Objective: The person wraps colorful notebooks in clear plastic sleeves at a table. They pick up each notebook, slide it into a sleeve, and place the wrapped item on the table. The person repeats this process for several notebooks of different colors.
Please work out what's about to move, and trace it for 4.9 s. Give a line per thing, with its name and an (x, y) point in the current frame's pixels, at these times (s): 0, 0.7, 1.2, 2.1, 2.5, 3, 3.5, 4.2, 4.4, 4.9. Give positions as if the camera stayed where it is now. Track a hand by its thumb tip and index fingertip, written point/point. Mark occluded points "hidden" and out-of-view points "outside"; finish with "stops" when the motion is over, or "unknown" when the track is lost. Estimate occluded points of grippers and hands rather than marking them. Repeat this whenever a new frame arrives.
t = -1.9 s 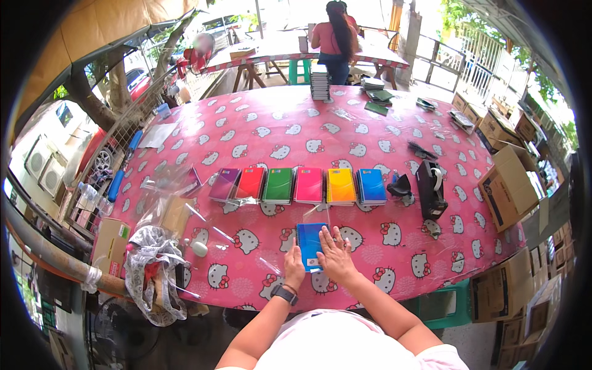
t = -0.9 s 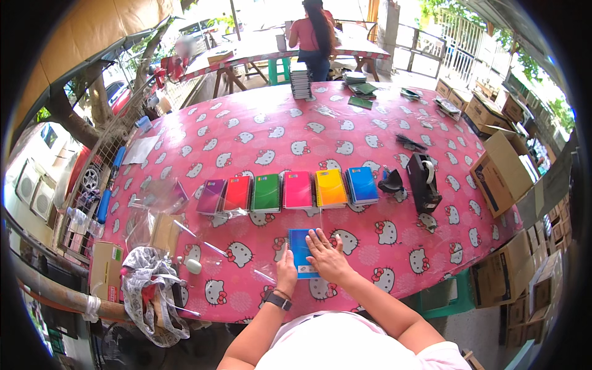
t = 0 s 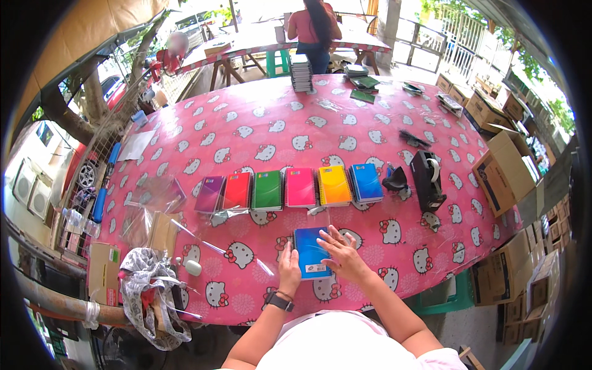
left hand: (293, 250)/(289, 241) (289, 254)/(285, 245) (295, 256)/(285, 242) (311, 269)/(313, 258) (308, 263)/(300, 246) (304, 261)/(296, 242) (308, 263)/(298, 240) (315, 262)/(310, 238) (320, 261)/(314, 232) (313, 264)/(309, 237)
right hand: (321, 264)/(318, 241) (308, 260)/(328, 233) unknown

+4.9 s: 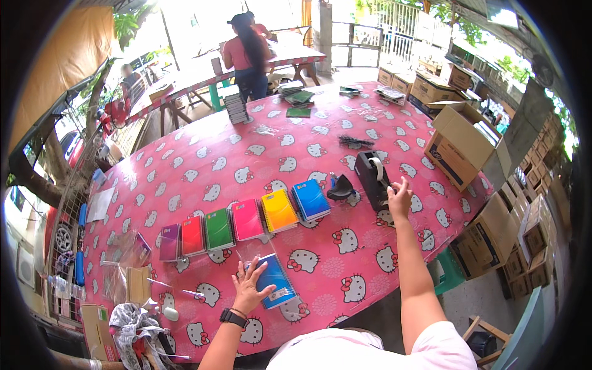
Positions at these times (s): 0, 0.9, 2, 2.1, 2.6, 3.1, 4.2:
stack of notebooks in clear plastic wrap: (273, 281) (272, 280) (272, 279) (273, 281) (268, 277) (276, 281) (288, 286)
left hand: (276, 289)/(266, 265) (275, 287)/(263, 264) (277, 288)/(265, 263) (278, 287)/(265, 262) (241, 275)/(228, 267) (263, 297)/(259, 274) (300, 302)/(273, 281)
right hand: (389, 188)/(401, 177) (378, 199)/(386, 199) (287, 243)/(290, 248) (262, 269)/(271, 265) (301, 266)/(303, 265) (300, 279)/(277, 261) (297, 302)/(289, 272)

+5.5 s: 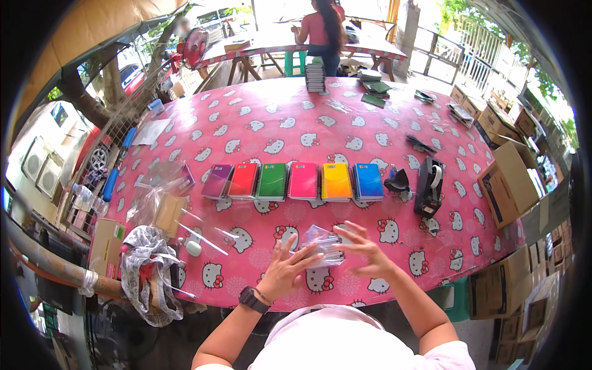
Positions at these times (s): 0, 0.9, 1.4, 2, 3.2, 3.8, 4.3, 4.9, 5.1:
left hand: (296, 276)/(320, 255) (304, 277)/(329, 255) (305, 277)/(326, 255) (307, 279)/(327, 256) (322, 271)/(316, 233) (314, 248)/(317, 238) (320, 268)/(312, 230) (314, 249)/(302, 226) (325, 276)/(318, 253)
right hand: (347, 272)/(334, 251) (432, 198)/(432, 190) (438, 196)/(438, 201) (413, 202)/(413, 205) (328, 249)/(326, 235) (330, 268)/(328, 238) (328, 267)/(324, 236) (319, 250)/(324, 243) (318, 243)/(321, 240)

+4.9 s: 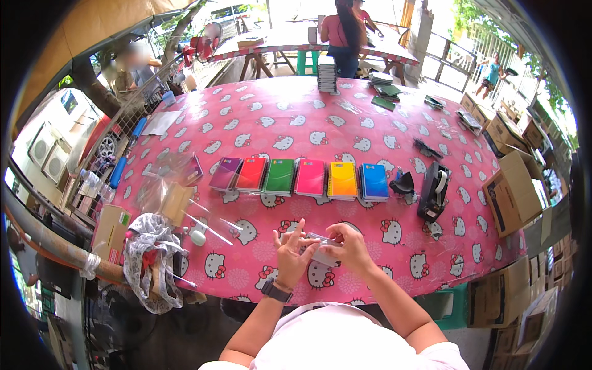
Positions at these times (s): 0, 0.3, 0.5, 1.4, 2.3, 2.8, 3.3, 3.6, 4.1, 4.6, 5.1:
stack of notebooks in clear plastic wrap: (322, 251) (321, 255) (322, 255) (314, 258) (322, 251) (348, 248) (347, 244) (347, 242) (343, 238) stops
left hand: (318, 244)/(307, 221) (327, 272)/(321, 248) (330, 280)/(326, 251) (325, 281)/(321, 250) (322, 276)/(321, 237) (340, 266)/(326, 222) (332, 224)/(327, 203) (340, 251)/(347, 232) (310, 265)/(327, 245) (321, 267)/(350, 249) (317, 266)/(344, 248)
right hand: (323, 246)/(328, 239) (322, 239)/(325, 237) (384, 210)/(383, 204) (400, 213)/(399, 217) (340, 236)/(348, 237) (353, 268)/(353, 237) (366, 224)/(366, 216) (381, 253)/(369, 242) (366, 271)/(347, 254) (361, 276)/(341, 258) (432, 197)/(432, 203)

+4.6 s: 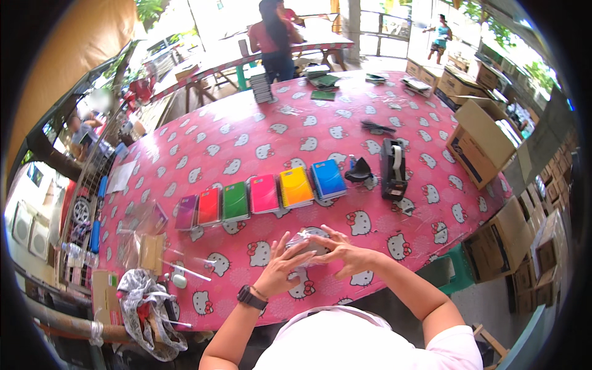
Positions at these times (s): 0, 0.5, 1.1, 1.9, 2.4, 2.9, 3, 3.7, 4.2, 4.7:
stack of notebooks in clear plastic wrap: (309, 246) (310, 246) (306, 250) (305, 256) stops
left hand: (296, 279)/(316, 254) (291, 279)/(310, 255) (297, 283)/(315, 254) (299, 240)/(297, 229) (299, 250)/(295, 225) (306, 261)/(308, 248) (304, 258)/(307, 247) (302, 250)/(295, 237) (299, 244)/(268, 220) (321, 278)/(311, 250)
right hand: (338, 275)/(311, 265) (393, 172)/(395, 178) (317, 236)/(321, 239) (304, 226)/(299, 214) (318, 256)/(305, 238) (313, 259)/(314, 253) (311, 257)/(315, 251) (307, 254)/(315, 234) (303, 245)/(312, 238) (366, 192)/(368, 190)

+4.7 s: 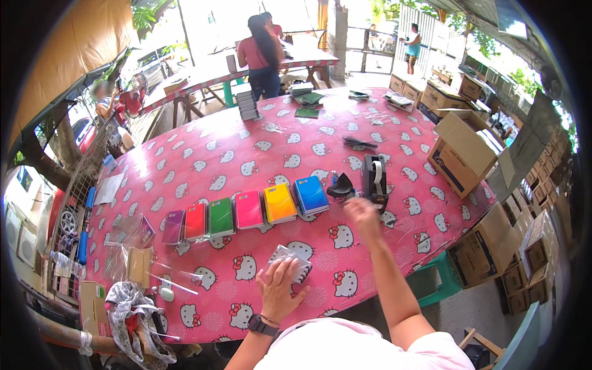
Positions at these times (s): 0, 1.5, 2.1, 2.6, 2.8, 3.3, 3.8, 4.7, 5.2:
stack of notebooks in clear plastic wrap: (290, 266) (292, 265) (358, 264) (437, 185) stops
clear plastic sheet: (185, 267) (185, 267) (185, 267) (185, 267) (185, 267) (190, 261) (212, 251) (255, 271) (242, 273)
left hand: (308, 289)/(298, 262) (302, 287)/(302, 257) (351, 253)/(329, 216) (295, 277)/(282, 262) (254, 303)/(246, 294) (203, 317)/(201, 312) (207, 273)/(205, 263) (263, 281)/(264, 270) (244, 274)/(239, 263)
right hand: (352, 206)/(354, 204) (292, 255)/(298, 246) (360, 276)/(367, 252) (384, 210)/(384, 209) (294, 252)/(292, 248) (211, 252)/(213, 250) (235, 307)/(223, 306) (256, 300)/(244, 280) (253, 242)/(251, 241)

